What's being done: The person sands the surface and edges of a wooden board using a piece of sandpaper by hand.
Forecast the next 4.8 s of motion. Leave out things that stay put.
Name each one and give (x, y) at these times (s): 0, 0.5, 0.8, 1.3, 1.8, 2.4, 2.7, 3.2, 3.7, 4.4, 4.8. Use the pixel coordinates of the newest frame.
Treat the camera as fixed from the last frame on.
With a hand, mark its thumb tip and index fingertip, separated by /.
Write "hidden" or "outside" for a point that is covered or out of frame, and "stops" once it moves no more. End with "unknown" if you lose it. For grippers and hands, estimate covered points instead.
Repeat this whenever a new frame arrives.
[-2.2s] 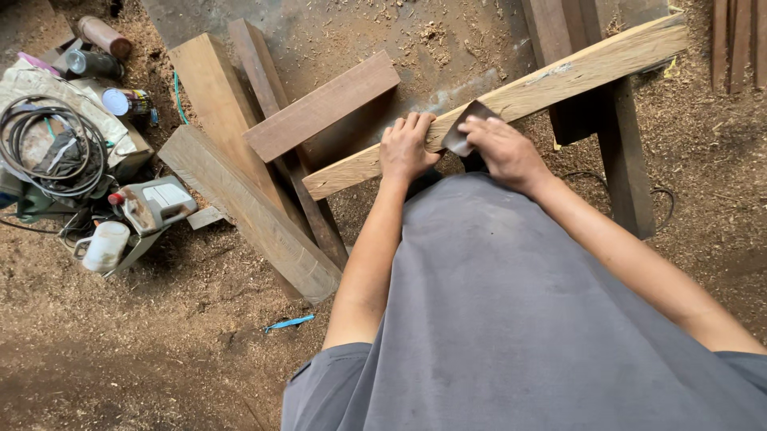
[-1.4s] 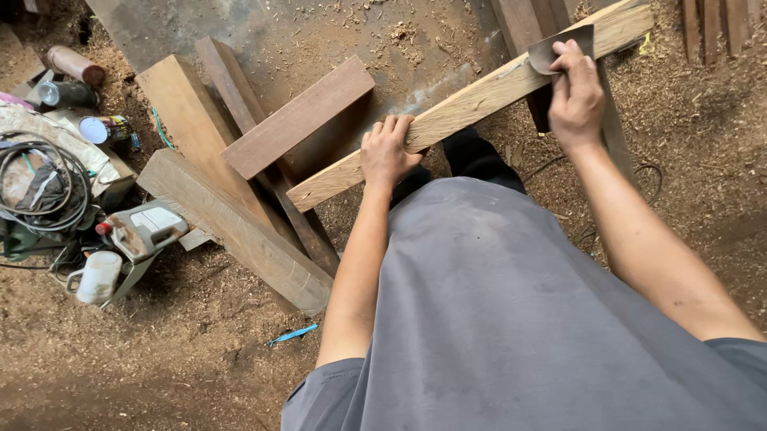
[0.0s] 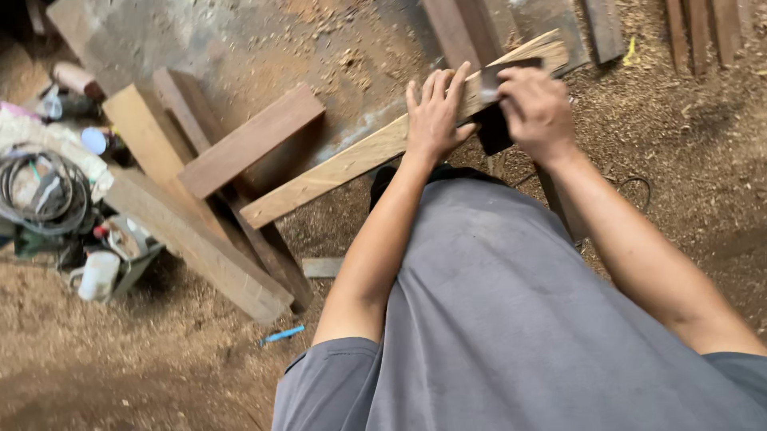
long tapered light wooden board: (405, 134) (432, 120) (437, 117) (419, 122) (402, 132) (400, 132) (403, 132) (401, 132) (411, 132) (426, 120) (423, 123)
dark piece of sandpaper: (511, 79) (516, 70) (464, 104) (451, 103) (402, 130) (358, 152) (379, 150) (330, 175) (427, 135) (486, 91) (553, 59)
left hand: (472, 128)/(464, 63) (462, 136)/(455, 68) (445, 130)/(439, 76) (424, 143)/(410, 93) (405, 167)/(370, 111) (359, 191)/(323, 142) (352, 193)/(319, 148) (309, 207)/(289, 175) (311, 208)/(289, 176) (385, 184)/(356, 133) (420, 143)/(425, 93)
right hand: (505, 98)/(506, 90) (506, 92)/(503, 88) (464, 123)/(463, 118) (445, 126)/(440, 123) (407, 150)/(400, 141) (368, 164)/(358, 156) (381, 166)/(374, 158) (331, 190)/(323, 183) (423, 149)/(419, 144) (479, 104)/(472, 104) (533, 72)/(529, 70)

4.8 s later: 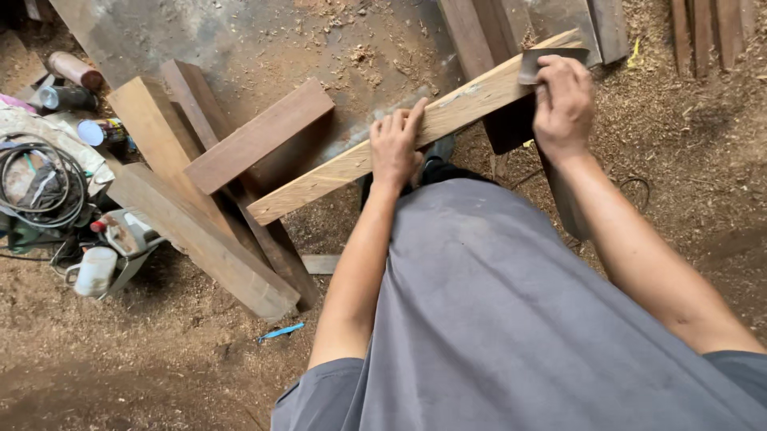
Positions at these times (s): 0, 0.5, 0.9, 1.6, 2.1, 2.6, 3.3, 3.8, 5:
long tapered light wooden board: (419, 127) (432, 122) (438, 111) (432, 119) (434, 118) (435, 119) (420, 112) stops
dark piece of sandpaper: (551, 66) (508, 78) (502, 104) (496, 91) (509, 73) (549, 69) (414, 136) (413, 116) (416, 111)
left hand: (416, 146)/(422, 97) (447, 137)/(438, 82) (448, 152)/(444, 68) (448, 159)/(425, 83) (434, 157)/(419, 88) (435, 156)/(419, 89) (398, 166)/(377, 127) (395, 181)/(373, 131) (390, 190)/(370, 137)
right hand: (531, 79)/(528, 77) (505, 99)/(503, 92) (493, 121)/(491, 112) (492, 102)/(487, 97) (506, 87)/(497, 86) (533, 87)/(530, 83) (436, 143)/(423, 138) (418, 130)/(409, 121) (419, 128)/(410, 122)

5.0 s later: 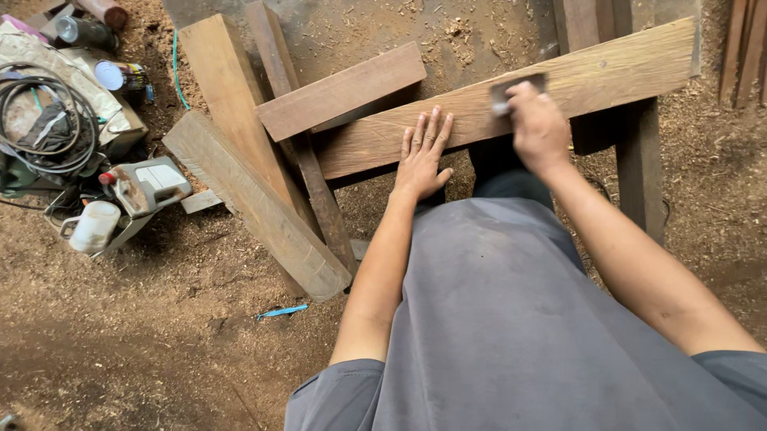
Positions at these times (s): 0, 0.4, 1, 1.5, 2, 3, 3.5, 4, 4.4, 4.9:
long tapered light wooden board: (507, 102) (511, 101) (510, 107) (511, 99) (503, 104) (523, 102) (533, 89) (534, 92) (525, 91) (524, 94)
dark piece of sandpaper: (516, 93) (497, 114) (486, 131) (479, 129) (518, 111) (579, 87) (629, 61) (618, 61) (609, 69) (558, 100)
left hand: (451, 174)/(450, 115) (453, 172)/(449, 116) (458, 164)/(445, 116) (453, 154)/(441, 114) (450, 164)/(438, 114) (487, 166)/(468, 109) (506, 160)/(493, 102) (513, 163)/(494, 101) (520, 157)/(489, 100) (509, 155)/(488, 100)
right hand: (515, 111)/(507, 103) (495, 126)/(492, 119) (492, 142)/(487, 137) (486, 141)/(485, 134) (508, 123)/(508, 118) (565, 97)/(567, 92) (615, 79)/(614, 75) (608, 73)/(606, 74) (606, 82)/(601, 77) (562, 110)/(559, 103)

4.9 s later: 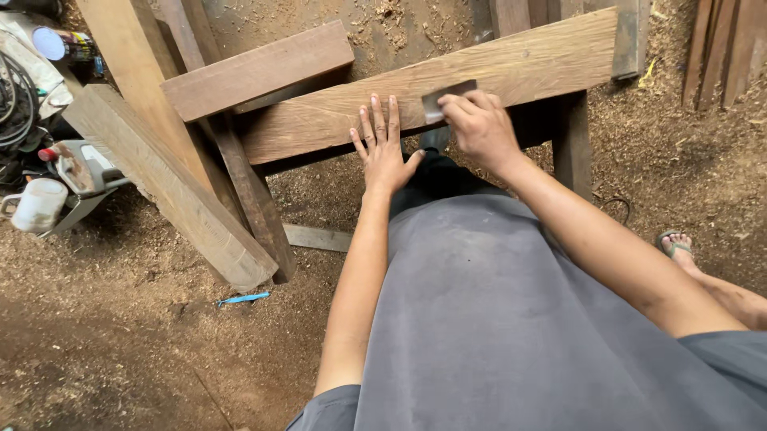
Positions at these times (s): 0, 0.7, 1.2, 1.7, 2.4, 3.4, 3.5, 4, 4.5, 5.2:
long tapered light wooden board: (431, 95) (427, 94) (433, 103) (432, 101) (435, 103) (439, 104) (442, 102) (446, 102) stops
dark piece of sandpaper: (449, 102) (468, 82) (454, 107) (444, 112) (506, 80) (493, 99) stops
left hand: (424, 156)/(391, 100) (417, 149)/(395, 89) (397, 141)/(403, 84) (398, 143)/(401, 86) (401, 143)/(404, 89) (406, 145)/(410, 86) (408, 144)/(411, 86) (412, 143)/(414, 84) (424, 148)/(419, 84) (419, 146)/(418, 83)
right hand: (454, 112)/(452, 105) (465, 103)/(465, 93) (450, 122)/(448, 115) (440, 129)/(438, 122) (495, 99)/(486, 95) (486, 111)/(486, 106) (483, 112)/(484, 106) stops

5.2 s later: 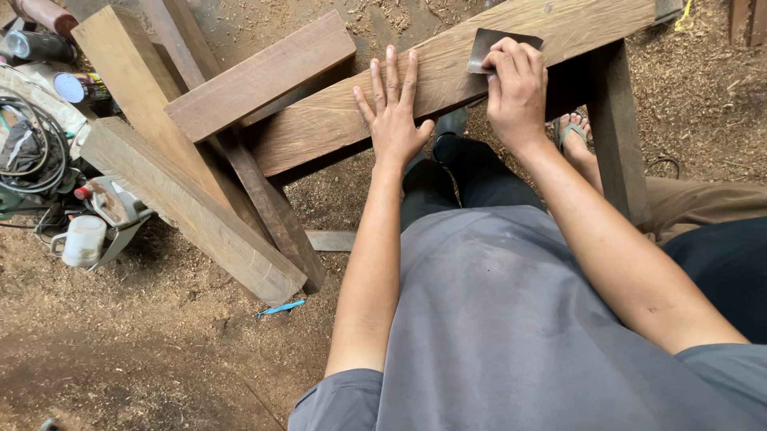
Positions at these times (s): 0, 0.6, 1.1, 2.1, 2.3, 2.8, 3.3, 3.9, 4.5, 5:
long tapered light wooden board: (455, 71) (454, 66) (443, 68) (456, 78) (462, 79) (465, 77) (463, 82) (457, 86) (459, 86) (452, 84)
dark piece of sandpaper: (503, 53) (507, 42) (497, 51) (466, 76) (495, 61) (491, 61) (512, 59) (479, 72) (464, 83) (491, 68)
left hand: (426, 127)/(412, 56) (418, 125)/(415, 49) (421, 125)/(407, 54) (393, 141)/(402, 86) (389, 144)/(402, 89) (396, 145)/(406, 89) (401, 146)/(407, 92) (400, 146)/(404, 95) (401, 144)/(401, 94) (406, 141)/(400, 88)
right hand: (491, 77)/(487, 68) (499, 61)/(491, 51) (492, 71)/(483, 63) (473, 93)/(460, 87) (490, 78)/(482, 74) (483, 83)/(479, 76) (494, 87)/(487, 81) (475, 93)/(470, 89) (457, 104)/(451, 98) (488, 89)/(479, 83)

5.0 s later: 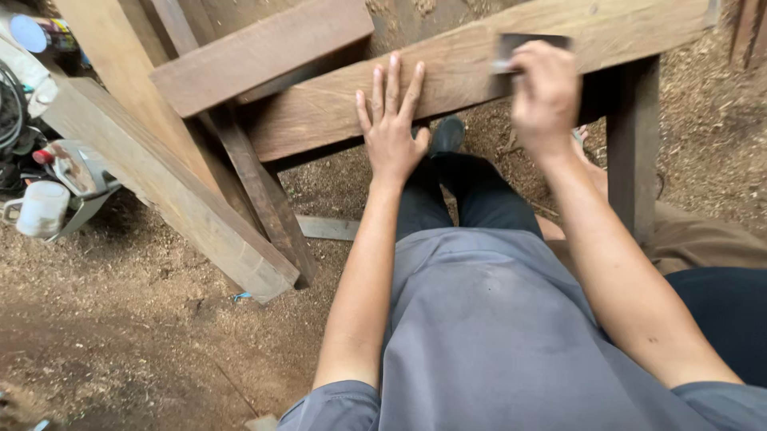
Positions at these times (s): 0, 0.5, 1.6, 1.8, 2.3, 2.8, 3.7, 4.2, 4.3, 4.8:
long tapered light wooden board: (479, 69) (472, 81) (477, 102) (483, 94) (480, 82) (476, 84) (491, 85) (505, 71) (495, 76) (538, 61)
dark piece of sandpaper: (530, 54) (473, 88) (558, 55) (545, 58) (502, 85) (528, 59) (648, 54) (588, 70) (510, 100) (566, 55)
left hand: (418, 130)/(421, 67) (418, 142)/(418, 60) (417, 159)/(434, 80) (419, 151)/(436, 71) (418, 144)/(427, 63) (411, 145)/(426, 65) (524, 124)/(555, 11) (461, 143)/(453, 50) (436, 146)/(434, 56) (469, 147)/(473, 41)
right hand: (522, 78)/(514, 70) (474, 100)/(470, 85) (551, 81)/(543, 69) (541, 82)/(531, 69) (510, 97)/(497, 93) (529, 76)/(514, 69) (624, 75)/(626, 59) (569, 93)/(572, 79) (513, 116)/(515, 101) (562, 83)/(562, 71)

